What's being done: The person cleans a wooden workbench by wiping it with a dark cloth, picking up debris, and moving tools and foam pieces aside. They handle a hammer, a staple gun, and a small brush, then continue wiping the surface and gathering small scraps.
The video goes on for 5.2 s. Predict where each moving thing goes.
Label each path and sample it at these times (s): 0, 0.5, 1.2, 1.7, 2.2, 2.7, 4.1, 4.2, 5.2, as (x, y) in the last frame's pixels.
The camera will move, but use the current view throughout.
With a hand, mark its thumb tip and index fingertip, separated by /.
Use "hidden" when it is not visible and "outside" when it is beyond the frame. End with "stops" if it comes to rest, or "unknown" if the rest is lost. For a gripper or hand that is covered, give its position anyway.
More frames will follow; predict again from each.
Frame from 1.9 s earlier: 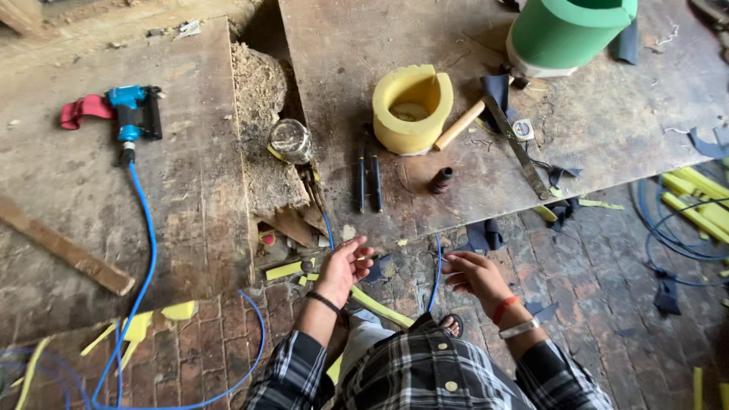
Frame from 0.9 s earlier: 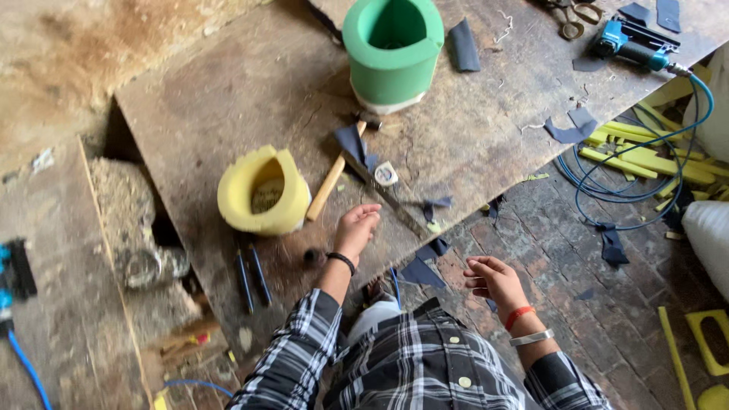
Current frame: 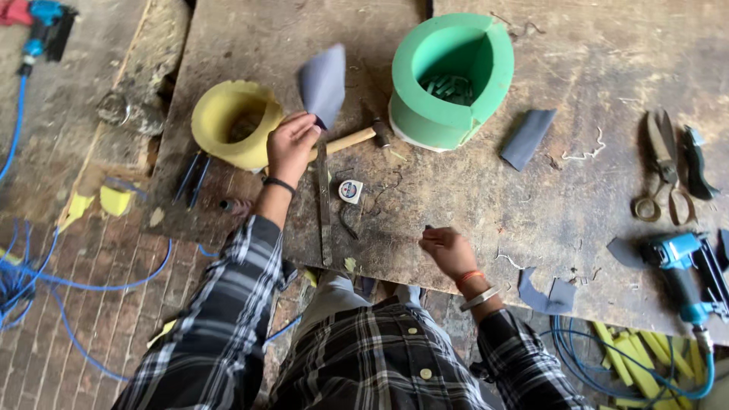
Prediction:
small tape measure: (350, 191) (350, 191) (276, 203) (283, 211) (278, 216) stops
large dark cloth piece: (322, 85) (408, 222) (426, 155) (368, 210) (412, 225) (431, 238) (515, 303) (512, 306) outside
left hand: (318, 125)/(315, 113) (367, 222)/(370, 211) (285, 219)/(280, 191) (295, 225)/(290, 195) (328, 193)/(329, 193) (345, 222)/(341, 217) (375, 212)/(362, 203) (375, 214)/(364, 206) (407, 369)/(409, 341)
right hand: (420, 240)/(422, 234) (418, 227)/(419, 224) (424, 162)/(426, 158) (376, 226)/(362, 228) (435, 219)/(432, 217) (450, 239)/(449, 237) (536, 303)/(551, 312) (535, 306)/(546, 309) outside/(545, 402)

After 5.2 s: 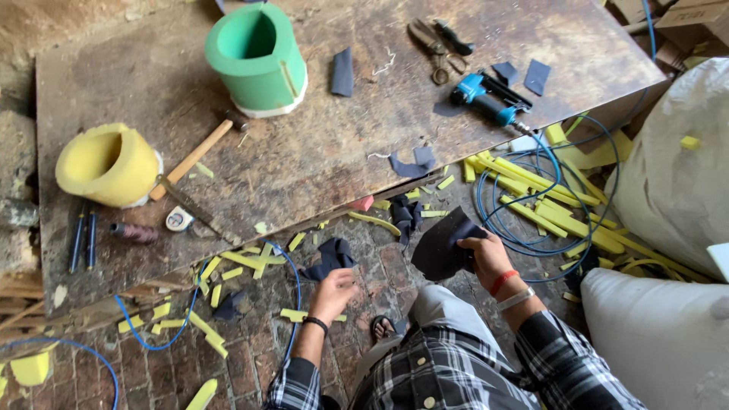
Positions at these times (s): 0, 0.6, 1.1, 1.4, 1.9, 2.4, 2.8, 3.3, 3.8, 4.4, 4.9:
small square dark fabric scrap: (425, 156) (425, 156) (425, 156) (419, 164) (427, 180) (492, 161) (546, 89) hidden hidden hidden hidden
rectangular dark fabric scrap: (536, 77) (536, 77) (536, 77) (536, 77) (536, 77) (536, 77) (536, 77) (501, 60) (525, 95) (552, 122) (503, 133)
left hand: (359, 288)/(351, 268) (398, 225)/(401, 212) (401, 198)/(396, 189) (406, 174)/(405, 170) (411, 166)/(410, 163) (422, 169)/(415, 169) (410, 152)/(403, 151) (442, 218)/(444, 211) (431, 141)/(424, 131) (423, 124)/(420, 118) (422, 126)/(417, 125)
right hand: (460, 241)/(458, 231) (453, 206)/(448, 191) (415, 184)/(409, 167) (437, 202)/(434, 201) (439, 187)/(437, 195) (500, 170)/(499, 176) (526, 100)/(542, 96) (498, 76)/(504, 70) (525, 102)/(516, 101) (547, 133)/(546, 132) (503, 144)/(504, 146)

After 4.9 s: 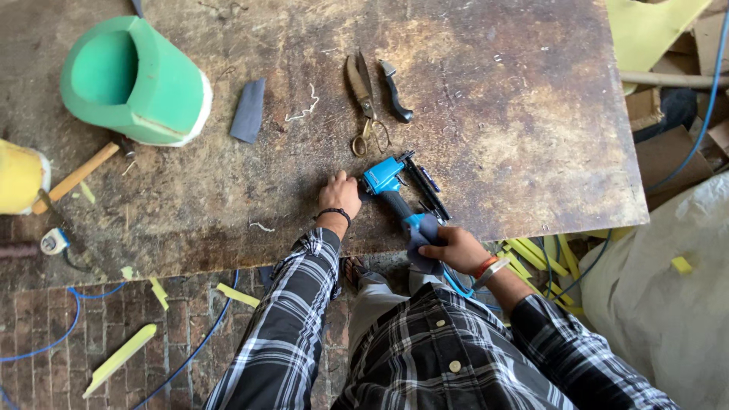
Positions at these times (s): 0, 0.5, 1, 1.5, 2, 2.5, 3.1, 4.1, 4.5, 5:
blue staple gun with black grip: (401, 191) (401, 191) (401, 191) (401, 191) (401, 191) (401, 191) (401, 191) (396, 219) (367, 197) (367, 197)
rectangular dark fabric scrap: (424, 241) (428, 240) (350, 222) (327, 200) (269, 139) (215, 202) (238, 239) (321, 255) (279, 263) hidden
small blue pen: hidden hidden hidden hidden hidden hidden hidden (428, 175) (424, 168) (297, 141)
short white string: (262, 227) (262, 227) (262, 227) (262, 227) (271, 230) (177, 232) stops
left hand: (354, 189)/(351, 184) (356, 191)/(351, 188) (343, 231)/(342, 223) (263, 222)/(259, 220) (276, 229)/(269, 226) (210, 246)/(190, 213) (241, 240)/(248, 230) (330, 261)/(328, 245) (289, 268)/(285, 253) (238, 256)/(236, 242)
right hand: (423, 251)/(432, 246) (428, 245)/(430, 241) (352, 223)/(356, 233) (336, 199)/(339, 206) (280, 152)/(286, 134) (231, 207)/(237, 201) (352, 197)/(360, 194) (408, 256)/(404, 224) (420, 172)/(432, 153) (317, 149)/(319, 144)

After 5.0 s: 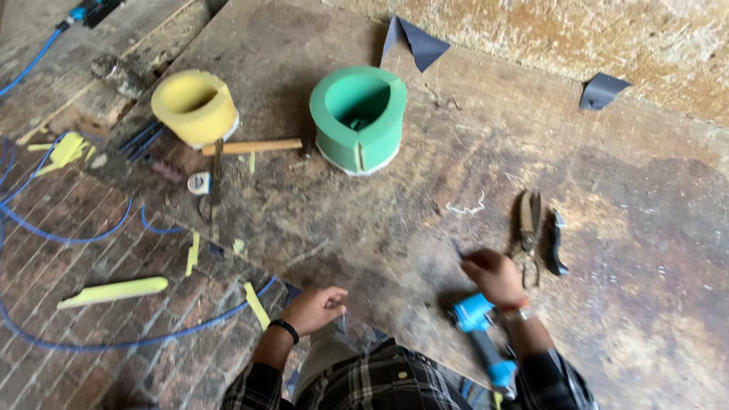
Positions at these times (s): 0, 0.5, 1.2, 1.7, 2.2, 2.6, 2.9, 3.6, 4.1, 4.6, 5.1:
green foam container: (359, 118) (359, 118) (293, 35) (267, 42) (263, 56) stops
wooden-handled hammer: (257, 146) (257, 146) (257, 146) (257, 146) (257, 146) (257, 146) (257, 146) (257, 146) (277, 170) (321, 116) (304, 121)
metal ruler: (216, 191) (216, 191) (216, 191) (216, 191) (217, 186) (219, 185) (237, 191) (250, 21) (241, 37) stops
left hand: (343, 310)/(343, 294) (315, 213)/(318, 189) (291, 85)/(287, 55) (268, 75)/(273, 53) (241, 213)/(231, 197) (246, 202)/(239, 181) (254, 191)/(248, 176) (261, 30)/(256, 19) (277, 188)/(284, 171) (313, 134)/(313, 127) (292, 165)/(296, 157)
right hand: (466, 265)/(467, 260) (380, 201)/(387, 198) (358, 238)/(361, 236) (294, 217)/(303, 215) (272, 231)/(283, 228) (276, 258)/(287, 252) (271, 284)/(280, 279) (278, 254)/(288, 254) (272, 245)/(283, 246) (270, 256)/(280, 257) (269, 255)/(279, 255)

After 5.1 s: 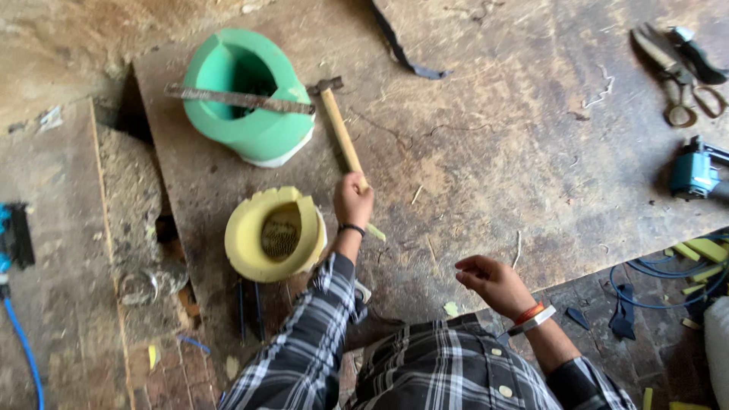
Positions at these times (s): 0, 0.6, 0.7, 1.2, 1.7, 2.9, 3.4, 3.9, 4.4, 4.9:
long dark fabric strip with triangular end: (395, 40) (395, 40) (395, 40) hidden hidden outside (399, 21) (395, 62) (396, 62) (395, 70)
thin yellow foam sliver: (375, 232) (380, 236) (383, 238) (460, 308) hidden (536, 284) (511, 288) (510, 285) (511, 289) (521, 299)
left hand: (368, 185)/(361, 174) (367, 219)/(367, 218) (366, 216)/(364, 214) (439, 295)/(442, 288) (428, 291)/(426, 287) (415, 91)/(421, 70) (416, 100)/(416, 102) (407, 152)/(401, 148) (440, 141)/(435, 136) (443, 148)/(431, 151)
right hand: (460, 275)/(458, 267) (488, 297)/(484, 285) (499, 303)/(494, 293) (504, 310)/(497, 304) (511, 318)/(503, 311) (542, 279)/(534, 292) (519, 286)/(507, 296) (511, 281)/(502, 290) (512, 285)/(504, 295) (520, 292)/(510, 301)

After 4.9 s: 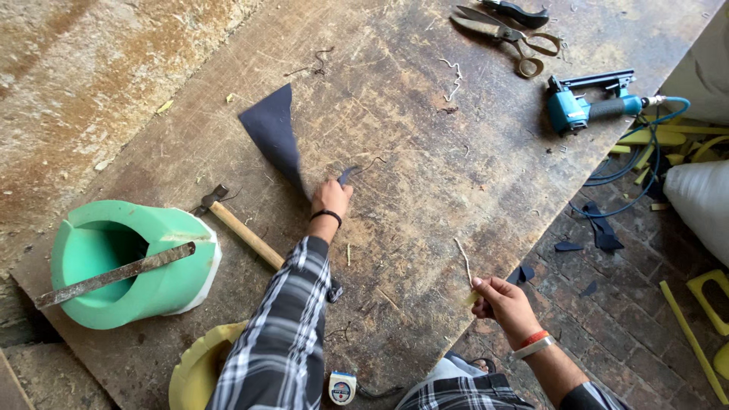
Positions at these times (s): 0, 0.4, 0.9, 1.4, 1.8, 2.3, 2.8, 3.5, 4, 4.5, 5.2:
long dark fabric strip with triangular end: (275, 134) (400, 230) (486, 262) (683, 283) (690, 273) (591, 251) stops
crinkled white string: (453, 80) (453, 80) (453, 80) (453, 80) (453, 80) (453, 80) (453, 80) (446, 81) (544, 97) (700, 156) (689, 198)
thin yellow foam sliver: (470, 298) (516, 287) (579, 272) (677, 260) outside hidden hidden hidden hidden hidden hidden
left hand: (347, 184)/(340, 191) (524, 276)/(514, 276) (687, 299)/(669, 294) outside outside (459, 126)/(449, 120) (427, 124)/(420, 128) (429, 113)/(427, 118) (526, 132)/(522, 136) (679, 172)/(667, 161) (610, 199)/(604, 192)
right hand: (478, 280)/(475, 293) (515, 268)/(504, 277) (629, 272)/(623, 270) outside outside (623, 198)/(617, 189) (569, 155)/(560, 149) (574, 171)/(565, 171) (586, 165)/(576, 169) (675, 169)/(658, 171) (703, 184)/(728, 178)

